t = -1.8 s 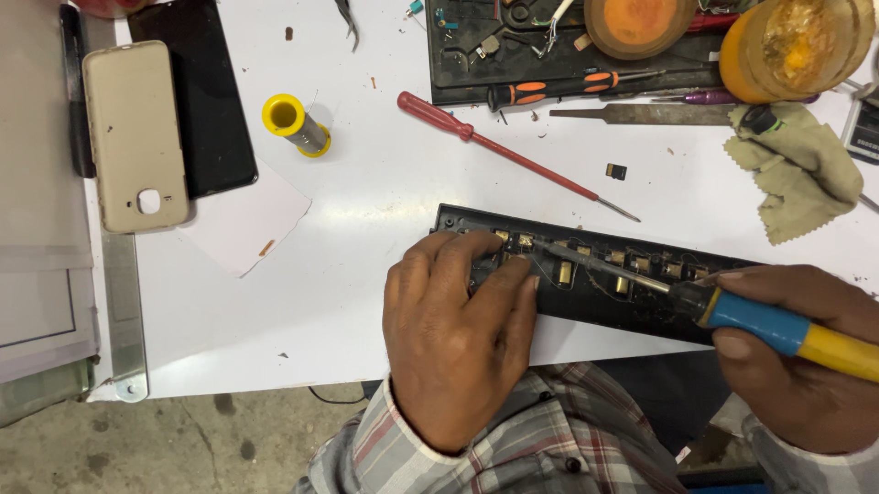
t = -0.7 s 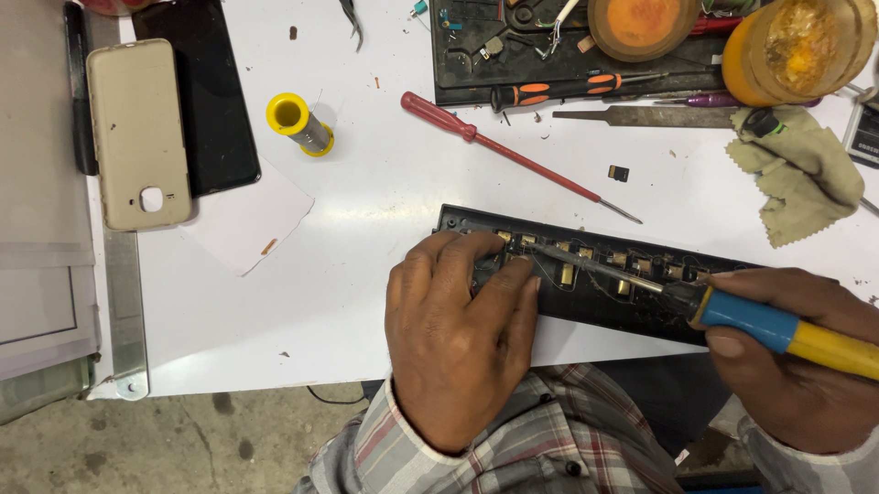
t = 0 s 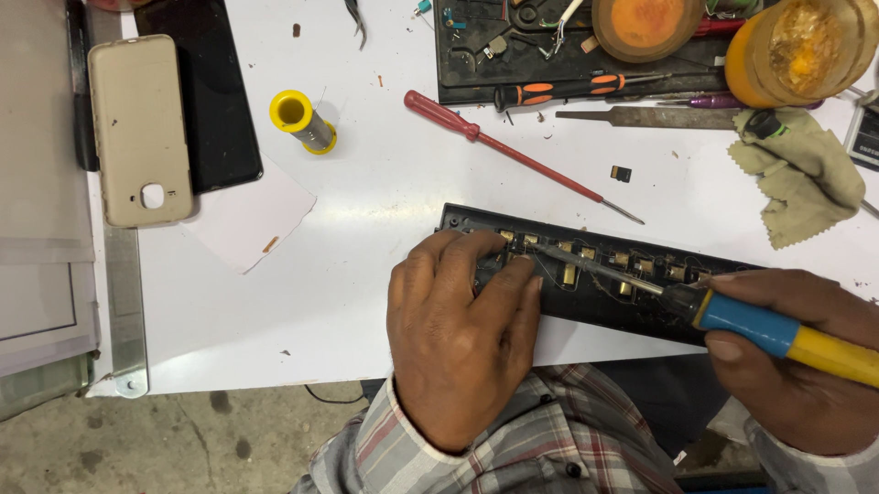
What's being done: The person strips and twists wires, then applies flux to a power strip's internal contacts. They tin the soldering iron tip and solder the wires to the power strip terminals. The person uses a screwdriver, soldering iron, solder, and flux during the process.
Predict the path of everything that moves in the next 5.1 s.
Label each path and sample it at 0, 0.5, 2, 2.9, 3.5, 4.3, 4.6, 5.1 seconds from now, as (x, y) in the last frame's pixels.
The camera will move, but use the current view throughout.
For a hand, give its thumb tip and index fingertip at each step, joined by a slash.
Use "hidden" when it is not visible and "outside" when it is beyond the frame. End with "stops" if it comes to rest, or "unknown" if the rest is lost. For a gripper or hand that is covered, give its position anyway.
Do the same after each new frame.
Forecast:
blue and yellow soldering iron: (721, 313) (721, 314) (706, 342) (719, 348) (712, 341) stops
right hand: (714, 330)/(736, 281) (716, 331)/(736, 284) (700, 353)/(708, 308) (714, 353)/(727, 318) (708, 350)/(720, 313) (709, 350)/(723, 307) (705, 346)/(716, 304) (705, 347)/(716, 306)

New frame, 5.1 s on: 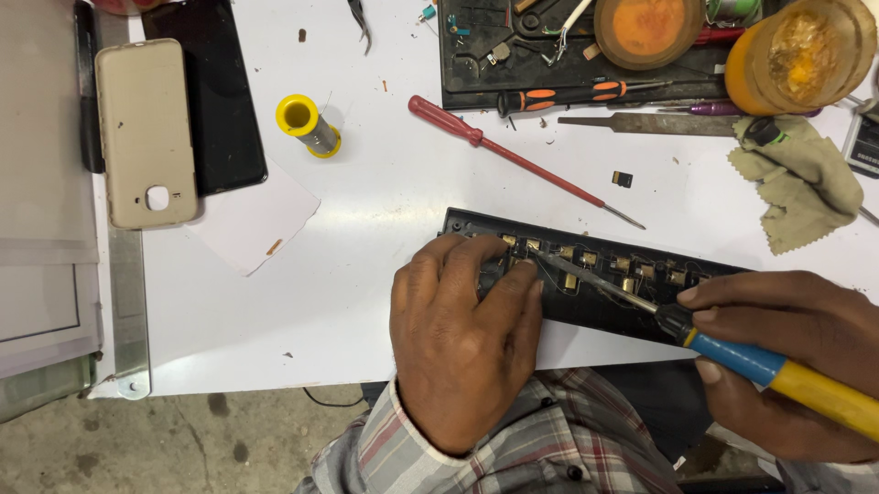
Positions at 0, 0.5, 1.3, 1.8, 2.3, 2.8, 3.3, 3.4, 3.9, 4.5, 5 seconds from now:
blue and yellow soldering iron: (709, 346) (713, 348) (708, 347) (710, 347) (707, 344) (713, 348) (706, 345) (706, 345) (726, 355) (736, 345) (733, 344)
right hand: (704, 353)/(715, 313) (704, 354)/(716, 313) (702, 354)/(714, 314) (704, 356)/(714, 315) (700, 352)/(713, 311) (705, 359)/(716, 316) (700, 356)/(712, 310) (700, 355)/(711, 310) (720, 361)/(740, 319) (732, 357)/(758, 313) (731, 356)/(756, 312)

